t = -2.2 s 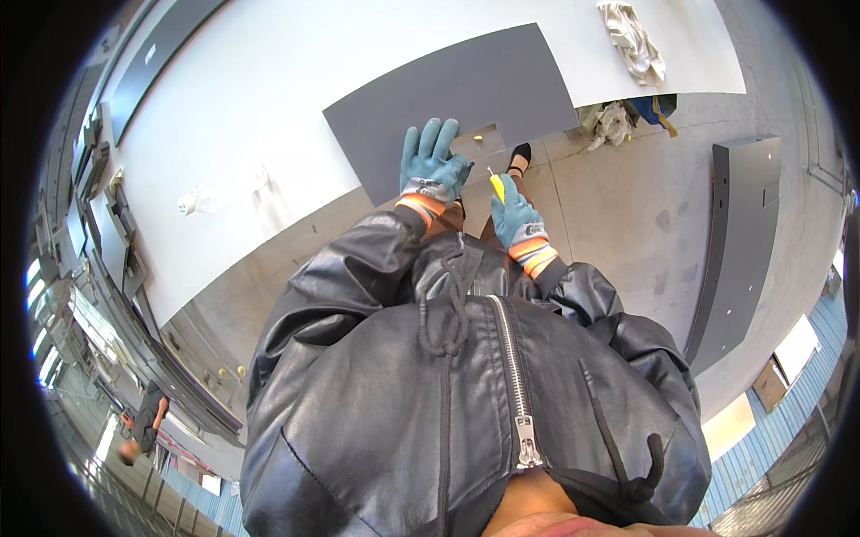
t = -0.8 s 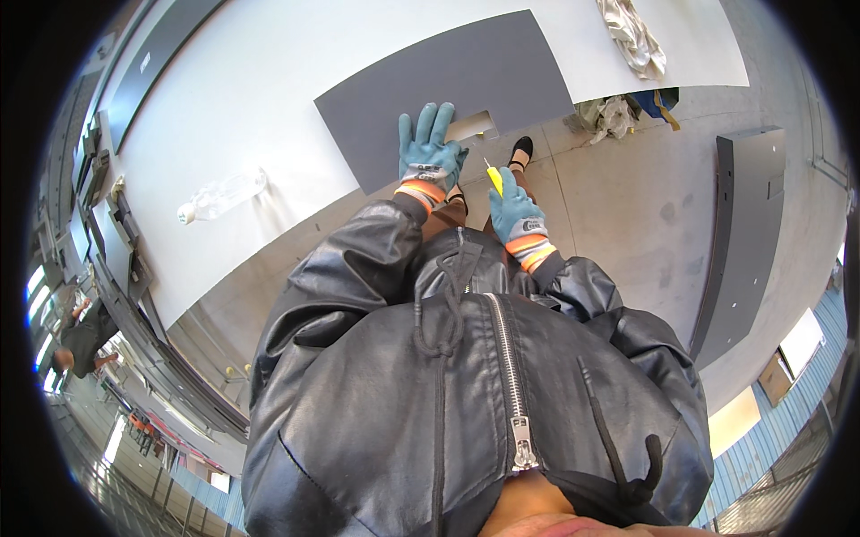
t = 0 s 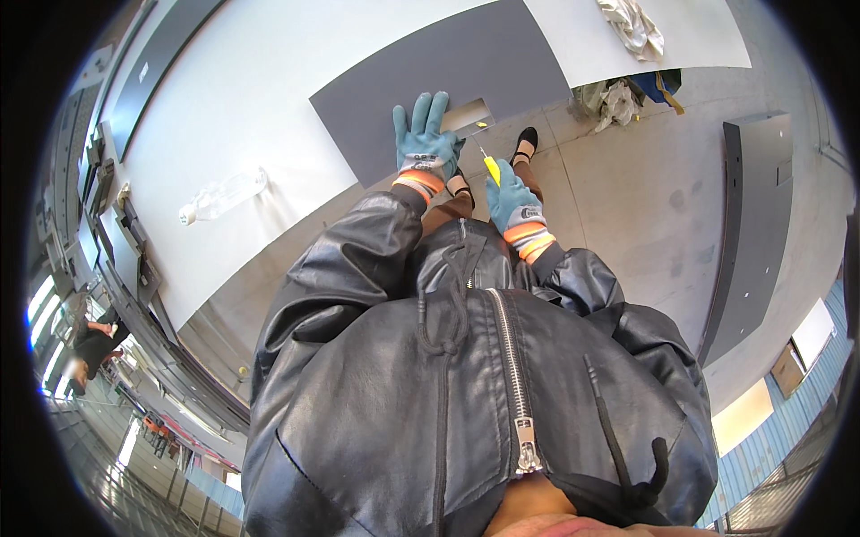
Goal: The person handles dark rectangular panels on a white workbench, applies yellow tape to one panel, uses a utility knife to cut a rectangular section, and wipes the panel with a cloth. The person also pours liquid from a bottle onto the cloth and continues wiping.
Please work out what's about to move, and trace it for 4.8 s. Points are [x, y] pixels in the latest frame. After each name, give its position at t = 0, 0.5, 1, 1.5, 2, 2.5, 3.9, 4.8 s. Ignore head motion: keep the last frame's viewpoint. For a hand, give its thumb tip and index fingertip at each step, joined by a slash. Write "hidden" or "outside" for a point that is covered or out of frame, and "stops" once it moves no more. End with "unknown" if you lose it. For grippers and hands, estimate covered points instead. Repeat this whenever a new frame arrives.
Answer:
yellow utility knife: [493, 170] [486, 162] [486, 164] [492, 171] [490, 164] [488, 158] [489, 164] [489, 149]

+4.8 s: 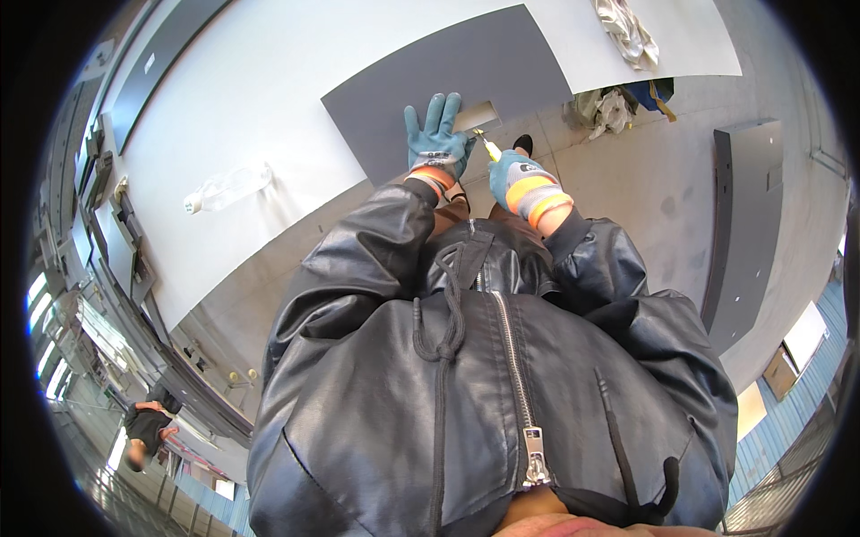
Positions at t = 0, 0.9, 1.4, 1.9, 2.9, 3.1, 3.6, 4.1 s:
yellow utility knife: [493, 152] [499, 150] [503, 164] [501, 163] [498, 169] stops

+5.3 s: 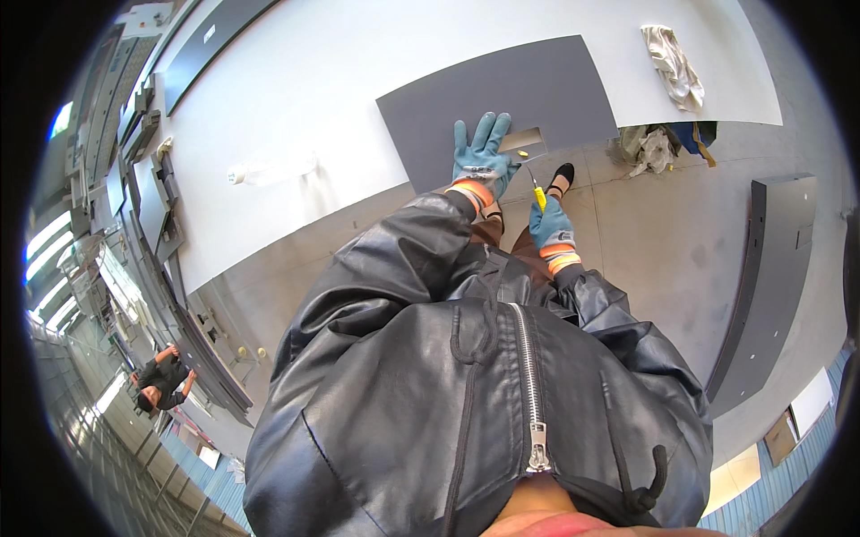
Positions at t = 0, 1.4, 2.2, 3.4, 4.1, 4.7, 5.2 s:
yellow utility knife: [540, 197] [527, 185] [558, 215] [623, 71] [630, 80] stops
right hand: [533, 204]/[543, 199] [517, 191]/[529, 183] [550, 220]/[559, 211] [624, 83]/[643, 73] [537, 157]/[557, 127] [538, 151]/[555, 129] [502, 174]/[484, 175]

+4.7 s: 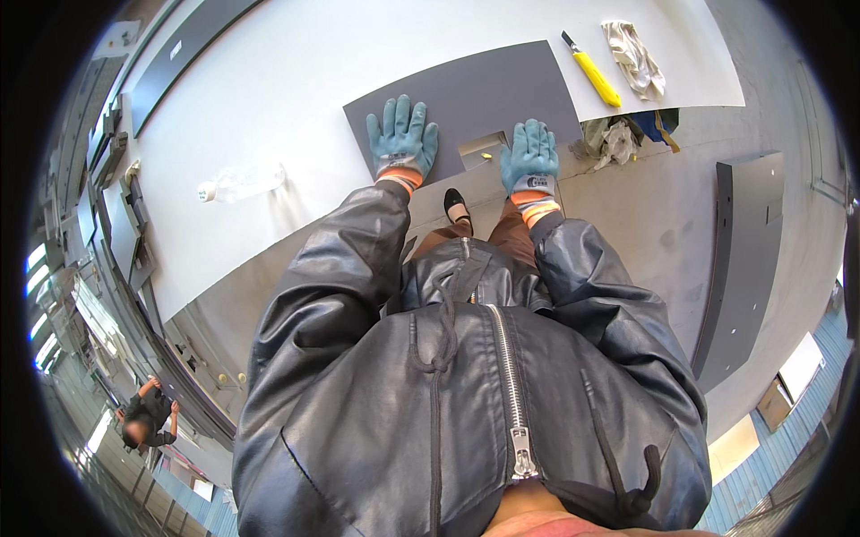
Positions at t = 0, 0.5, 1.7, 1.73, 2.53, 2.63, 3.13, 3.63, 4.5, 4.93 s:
yellow utility knife: [593, 74] [593, 74] [593, 74] [593, 74] [590, 82] [569, 114] [529, 175] [526, 175] stops
left hand: [431, 126]/[420, 107] [430, 128]/[419, 108] [430, 130]/[424, 110] [430, 131]/[424, 111] [428, 132]/[420, 112] [429, 131]/[423, 111] [493, 156]/[493, 141] [493, 155]/[492, 149] stops
right hand: [503, 150]/[519, 126] [468, 175]/[451, 178] [479, 155]/[477, 169] [496, 142]/[495, 152] [585, 88]/[589, 80] [569, 124]/[572, 101] [532, 194]/[531, 163] [532, 192]/[531, 163] [531, 199]/[532, 166] [528, 201]/[529, 166]

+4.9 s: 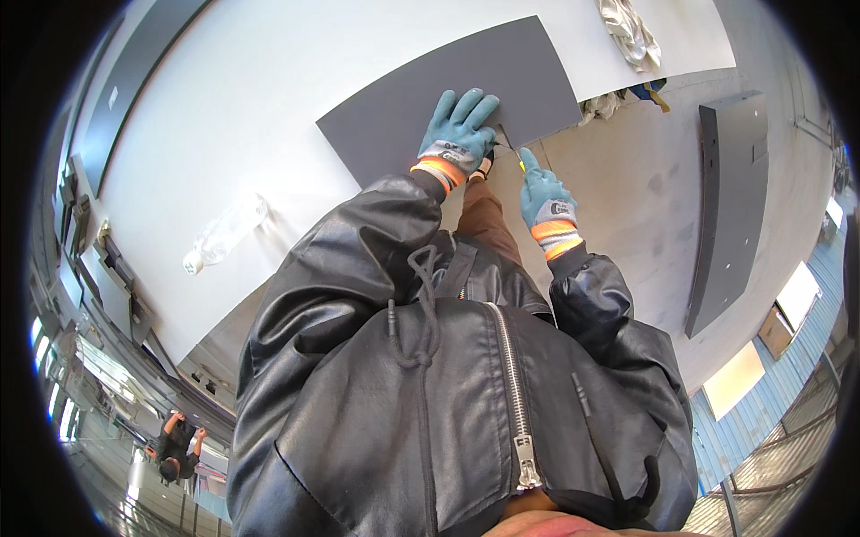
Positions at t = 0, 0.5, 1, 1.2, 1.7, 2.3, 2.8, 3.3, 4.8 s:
yellow utility knife: [523, 166] [520, 167] [519, 171] [517, 167] [532, 211] [507, 195] [477, 188] [473, 186] [518, 196]
left hand: [486, 142]/[484, 138] [486, 144]/[483, 138] [483, 144]/[483, 138] [483, 144]/[482, 137] [483, 142]/[482, 138] [442, 116]/[439, 101] [440, 124]/[436, 95] stops
right hand: [529, 187]/[527, 151] [524, 188]/[523, 150] [525, 189]/[522, 154] [522, 185]/[519, 151] [534, 216]/[531, 199] [507, 210]/[508, 179] [480, 207]/[482, 170] [482, 203]/[483, 171] [519, 202]/[521, 175]

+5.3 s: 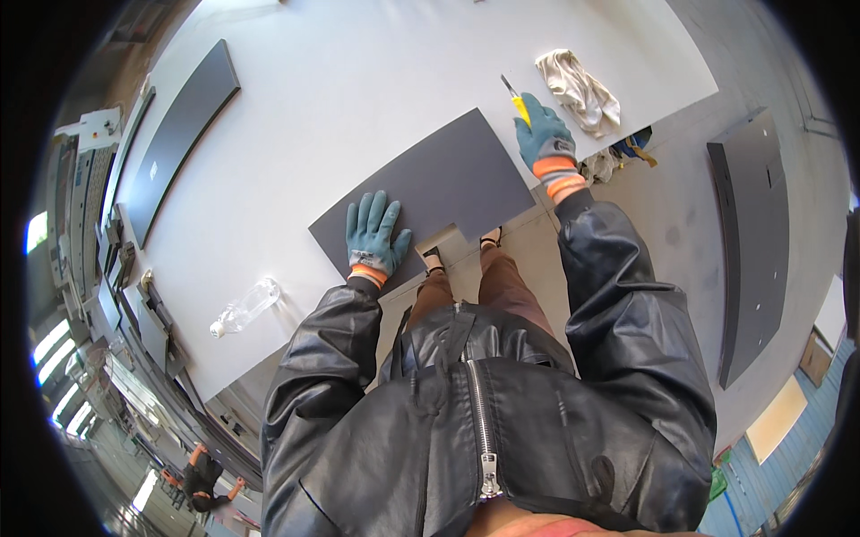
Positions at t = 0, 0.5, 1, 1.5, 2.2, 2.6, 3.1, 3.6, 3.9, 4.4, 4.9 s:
yellow utility knife: [521, 109] [446, 38] [453, 40] stops
white wiping cloth: [580, 91] [580, 91] [564, 60] [488, 148] [456, 295] [405, 220] [456, 296] [442, 222] [439, 251] [369, 261] [365, 243]
left hand: [403, 231]/[397, 202] [407, 233]/[398, 203] [407, 228]/[396, 200] [376, 285]/[369, 289] [379, 279]/[382, 279] [379, 278]/[383, 281] [379, 275]/[383, 278] [376, 275]/[380, 277] [376, 277]/[380, 279] [377, 277]/[380, 278] [335, 295]/[384, 275]
right hand: [516, 122]/[525, 96] [470, 44]/[473, 20] [559, 58]/[561, 44] [485, 142]/[487, 117] [439, 311]/[419, 304] [432, 216]/[415, 197] [453, 295]/[436, 290] [461, 218]/[450, 200] [460, 229]/[449, 213] [390, 249]/[371, 244] [346, 244]/[323, 242]

